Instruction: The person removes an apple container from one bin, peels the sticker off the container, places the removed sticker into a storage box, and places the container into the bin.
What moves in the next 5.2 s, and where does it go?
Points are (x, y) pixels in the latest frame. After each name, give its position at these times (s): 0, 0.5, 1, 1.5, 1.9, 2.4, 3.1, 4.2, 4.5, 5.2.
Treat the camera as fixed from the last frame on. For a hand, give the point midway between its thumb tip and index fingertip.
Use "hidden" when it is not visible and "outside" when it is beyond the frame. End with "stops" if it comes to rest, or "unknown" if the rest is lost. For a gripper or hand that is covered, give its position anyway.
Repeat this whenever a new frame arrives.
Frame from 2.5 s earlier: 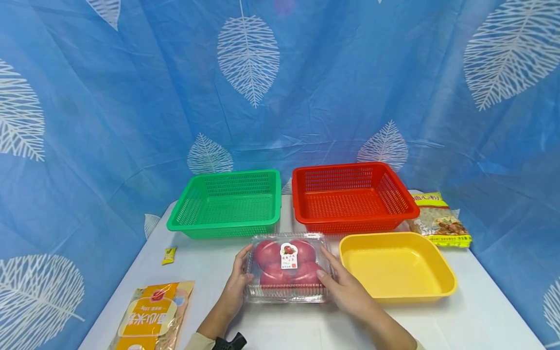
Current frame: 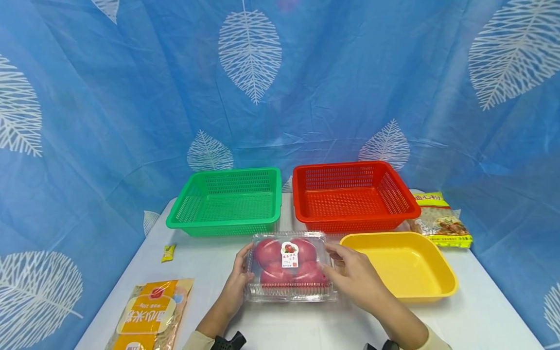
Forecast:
right hand: (323, 256) (319, 251) (308, 255) (306, 254) (303, 255) (302, 254) (298, 253) (292, 255) stops

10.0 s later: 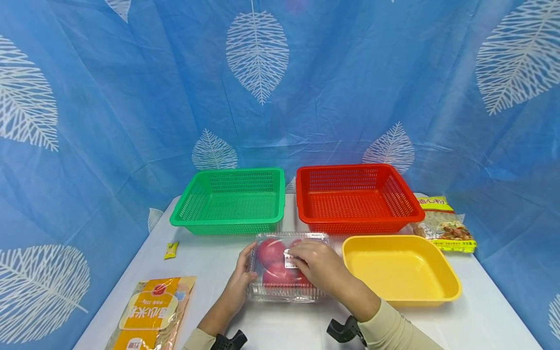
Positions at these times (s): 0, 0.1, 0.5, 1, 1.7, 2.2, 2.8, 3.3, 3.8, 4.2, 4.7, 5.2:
white fruit label sticker: (291, 258) (291, 258) (290, 258) (291, 256) (293, 252) (297, 249) (304, 247) (315, 244) (332, 243) (343, 243) (351, 244) (360, 247)
right hand: (290, 259) (290, 259) (290, 258) (291, 254) (294, 251) (300, 249) (307, 247) (321, 245) (337, 243) (349, 245) (357, 245) (365, 247)

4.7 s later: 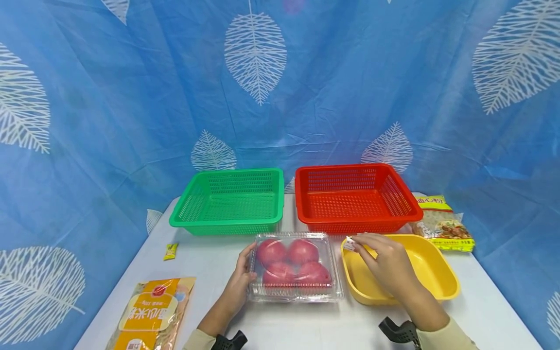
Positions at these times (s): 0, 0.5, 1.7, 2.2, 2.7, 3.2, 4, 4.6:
white fruit label sticker: (350, 244) (359, 247) (368, 253) (369, 258) (369, 260) (367, 276) stops
right hand: (356, 245) (364, 247) (372, 252) (372, 257) (371, 258) (372, 257) (372, 254) (369, 252)

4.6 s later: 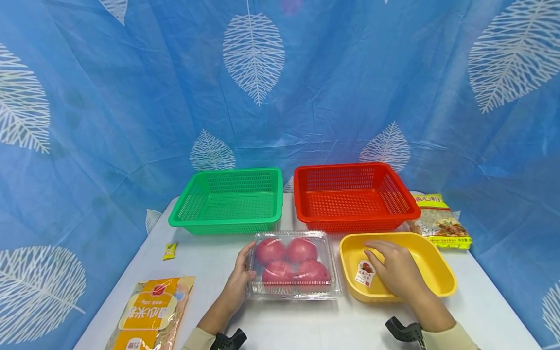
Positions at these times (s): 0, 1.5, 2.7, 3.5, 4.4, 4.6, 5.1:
left hand: (255, 259) (254, 259) (254, 259) (255, 259) (249, 250) (243, 246) (239, 242)
right hand: (367, 250) (330, 255) (316, 259) (319, 262) stops

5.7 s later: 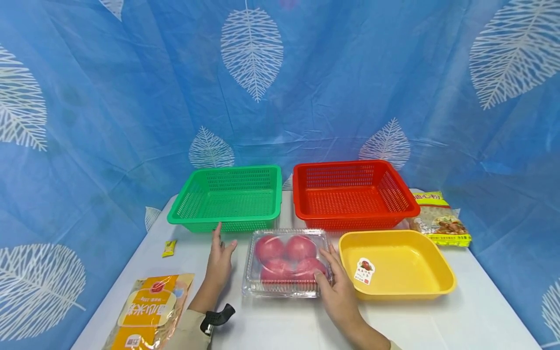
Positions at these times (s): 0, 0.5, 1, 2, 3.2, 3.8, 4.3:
left hand: (227, 231) (212, 224) (202, 216) (205, 211) stops

